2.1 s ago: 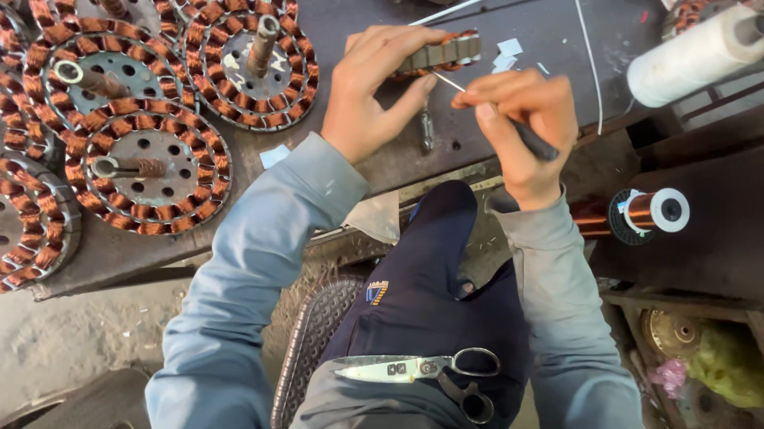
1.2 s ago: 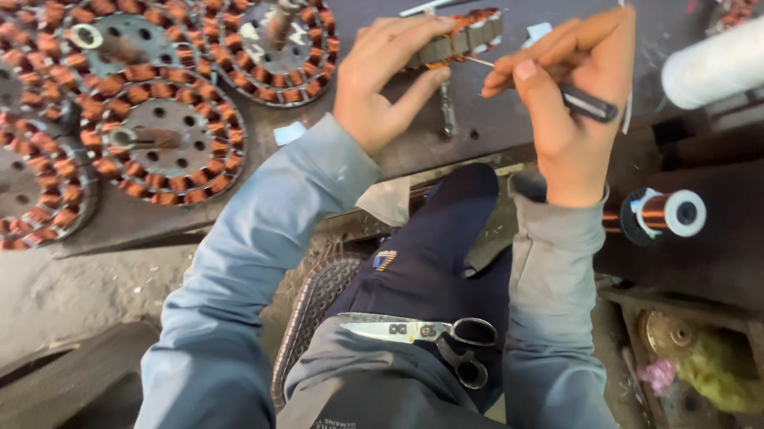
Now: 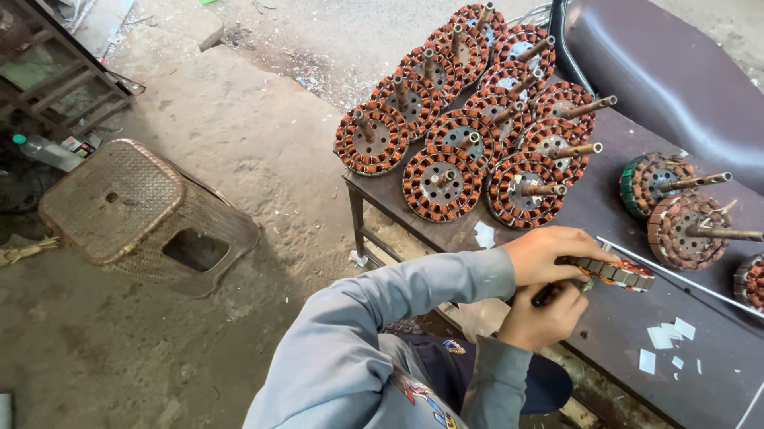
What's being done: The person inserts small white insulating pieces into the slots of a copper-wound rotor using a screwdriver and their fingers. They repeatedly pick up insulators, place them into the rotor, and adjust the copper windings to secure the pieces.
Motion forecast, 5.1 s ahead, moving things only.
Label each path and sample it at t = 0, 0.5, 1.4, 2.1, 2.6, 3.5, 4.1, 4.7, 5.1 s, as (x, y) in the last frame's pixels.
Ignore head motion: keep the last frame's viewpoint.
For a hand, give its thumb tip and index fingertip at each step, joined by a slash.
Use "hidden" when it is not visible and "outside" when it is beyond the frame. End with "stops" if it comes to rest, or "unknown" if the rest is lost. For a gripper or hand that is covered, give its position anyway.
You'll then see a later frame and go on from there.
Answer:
copper-wound rotor with steel shaft: (606, 271) (616, 267) (608, 271) (608, 271) (608, 271) (608, 271) (608, 271) (610, 291) (603, 288)
small white insulating piece: hidden hidden hidden hidden hidden (524, 383) (566, 338) (609, 292) (603, 291)
large metal scissors: (444, 416) (444, 416) (444, 416) (443, 410) (434, 422) outside stops
left hand: (582, 276)/(615, 260) (588, 276)/(625, 256) (492, 264)/(498, 248) (484, 244)/(494, 230) (489, 241)/(508, 231) (510, 372)/(517, 367) (558, 334)/(568, 316) (582, 286)/(608, 262) (583, 286)/(605, 261)
right hand: (546, 271)/(561, 279) (537, 283)/(547, 281) (510, 355)/(519, 351) outside/(462, 428) outside (503, 412)/(527, 404) (569, 345)/(578, 332) (612, 298)/(617, 295) (608, 304)/(608, 293)

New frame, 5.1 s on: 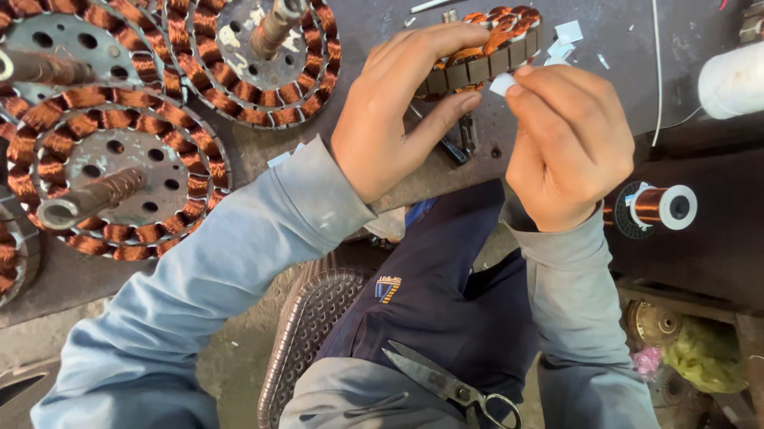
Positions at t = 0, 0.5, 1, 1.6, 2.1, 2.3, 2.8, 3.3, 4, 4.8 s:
copper-wound rotor with steel shaft: (477, 55) (484, 52) (476, 53) (477, 52) (477, 52) (473, 52) (475, 60) (476, 60) (457, 75) (457, 73)
small white insulating piece: (503, 85) (506, 89) (501, 86) (492, 84) (484, 87) (483, 88) (486, 93) (485, 94) (465, 98) (462, 89)
left hand: (472, 103)/(473, 39) (478, 98)/(480, 45) (473, 101)/(472, 46) (469, 96)/(470, 43) (466, 96)/(466, 45) (465, 98)/(466, 44) (459, 100)/(471, 45) (469, 117)/(471, 51) (465, 115)/(447, 52) (465, 107)/(448, 52)
right hand: (520, 95)/(515, 88) (524, 98)/(519, 94) (517, 96)/(512, 91) (505, 105)/(495, 97) (487, 92)/(479, 102) (496, 112)/(481, 103) (506, 116)/(487, 97) (494, 104)/(489, 96) (447, 128)/(474, 42) (446, 119)/(476, 47)

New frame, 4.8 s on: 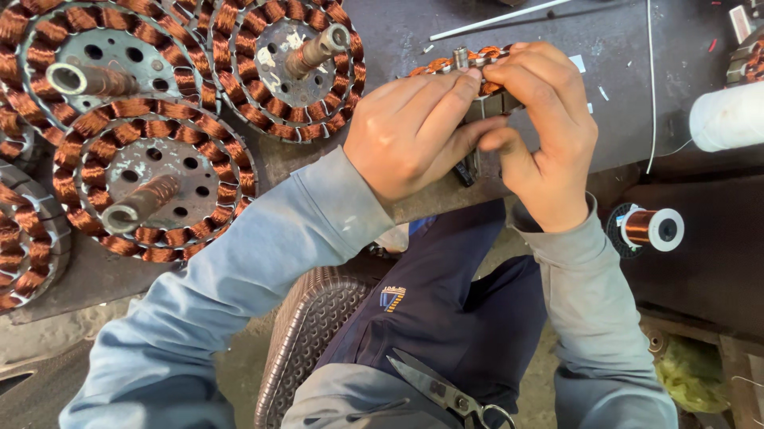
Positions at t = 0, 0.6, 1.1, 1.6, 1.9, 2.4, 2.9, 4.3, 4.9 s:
copper-wound rotor with steel shaft: (472, 93) (470, 89) (483, 91) (491, 86) (504, 80) (491, 81) (489, 82) (492, 85) (493, 88)
black-handled screwdriver: (461, 170) (461, 170) (461, 170) (461, 170) (461, 170) (455, 171) (562, 195) (577, 204) (601, 186)
small white insulating piece: (482, 108) (482, 104) (494, 102) (507, 100) (515, 98) hidden hidden hidden hidden
left hand: (483, 125)/(472, 75) (484, 120)/(473, 72) (473, 123)/(496, 75) (476, 114)/(500, 74) (478, 111)/(506, 62) (475, 115)/(505, 56) (486, 116)/(502, 59) (497, 130)/(507, 63) (502, 133)/(510, 68)
right hand: (469, 135)/(496, 72) (469, 132)/(499, 70) (511, 126)/(513, 63) (507, 118)/(512, 81) (519, 122)/(556, 74) (448, 178)/(466, 154) (570, 204)/(583, 195) (607, 225)/(620, 220) (596, 182)/(644, 182)

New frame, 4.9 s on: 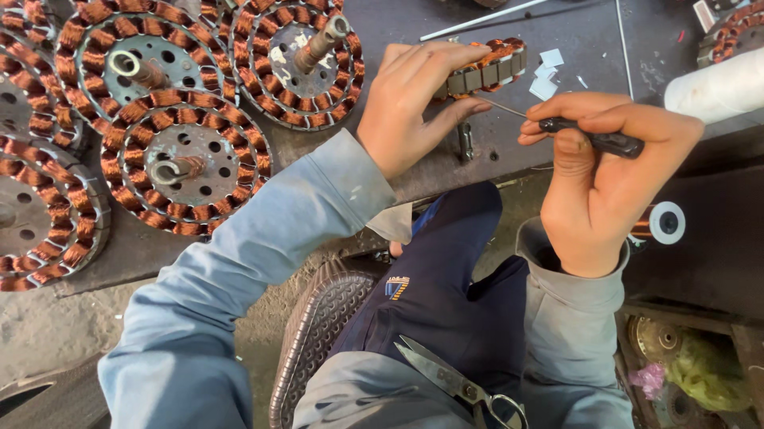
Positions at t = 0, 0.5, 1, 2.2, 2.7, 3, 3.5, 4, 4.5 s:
copper-wound rotor with steel shaft: (473, 72) (468, 74) (466, 70) (451, 54) (461, 44) (478, 29) (535, 42) (491, 107) (491, 107)
black-handled screwdriver: (556, 124) (531, 107) (542, 70) (601, 91) (535, 126) (531, 170) (446, 124) (435, 142) (435, 142)
large metal scissors: (467, 390) (467, 390) (467, 390) (467, 390) (467, 390) (467, 390) (467, 390) (482, 380) (493, 374)
left hand: (486, 110)/(482, 49) (473, 103)/(470, 56) (476, 107)/(468, 59) (451, 95)/(453, 42) (452, 86)/(457, 35) (468, 63)/(474, 22) (495, 77)/(506, 14) (338, 237)/(339, 200) (345, 235)/(324, 196)
right hand: (558, 127)/(602, 125) (537, 99)/(530, 98) (580, 79)/(565, 75) (642, 101)/(672, 82) (566, 130)/(578, 138) (550, 185)/(566, 182) (438, 171)/(442, 136) (473, 297)/(475, 278) (507, 402)/(511, 371)

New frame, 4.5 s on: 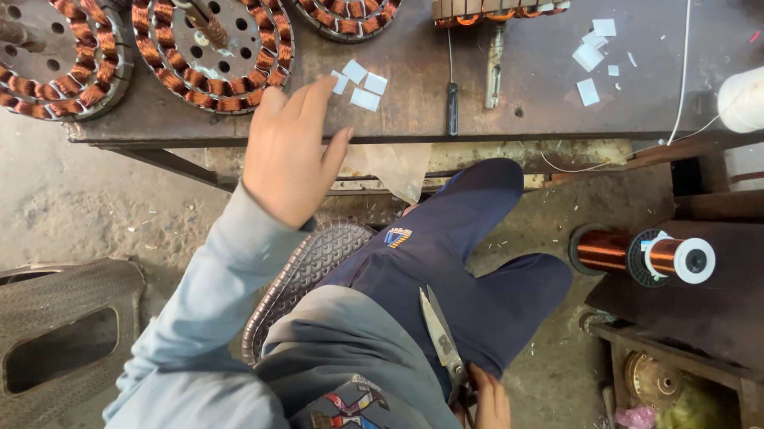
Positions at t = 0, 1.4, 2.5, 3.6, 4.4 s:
copper-wound rotor with steel shaft: (501, 7) (501, 7) outside outside outside
small white insulating piece: (338, 82) (455, 215) outside outside (510, 2)
large metal scissors: (455, 367) (438, 361) stops
left hand: (342, 137)/(331, 85) (460, 208)/(491, 166) (489, 4)/outside (491, 9)/outside (504, 43)/outside
right hand: (463, 401)/(473, 368) (478, 235)/(468, 221) (525, 17)/(518, 2) (508, 20)/outside (523, 24)/outside

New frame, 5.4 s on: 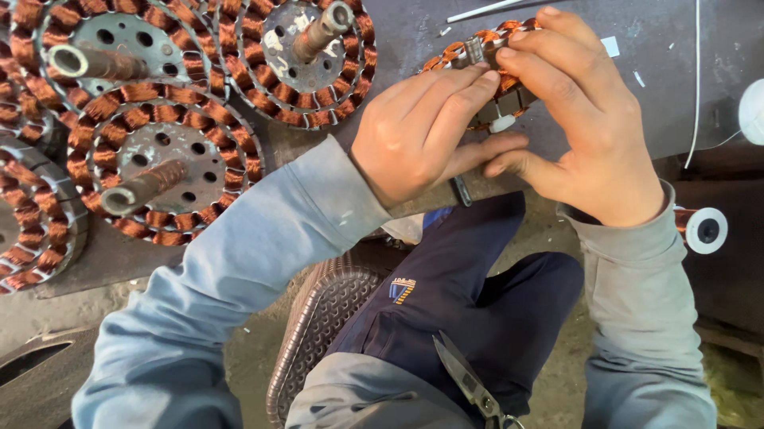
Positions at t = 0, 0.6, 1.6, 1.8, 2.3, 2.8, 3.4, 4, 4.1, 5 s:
copper-wound rotor with steel shaft: (489, 81) (497, 104) (486, 81) (481, 98) (519, 80) (544, 81) (550, 86) (505, 79) (509, 77) (495, 78)
black-handled screwdriver: (457, 181) (457, 181) (457, 181) (457, 181) (457, 181) (457, 181) (458, 165) (490, 187) (520, 185) (631, 175)
small white insulating piece: (503, 123) (510, 110) (483, 100) (469, 119) (542, 83) hidden hidden hidden hidden hidden
left hand: (501, 139)/(484, 77) (503, 123)/(519, 62) (490, 118)/(478, 78) (480, 98)/(465, 82) (515, 130)/(532, 48) (518, 132)/(572, 59) (520, 116)/(550, 47) (467, 103)/(491, 54) (465, 102)/(493, 52) (474, 132)/(489, 67)
right hand: (482, 166)/(511, 64) (489, 118)/(518, 47) (468, 126)/(510, 65) (479, 109)/(499, 82) (555, 85)/(554, 29) (544, 108)/(571, 48) (440, 207)/(477, 200) (488, 202)/(520, 196) (526, 210)/(563, 199) (684, 198)/(719, 175)

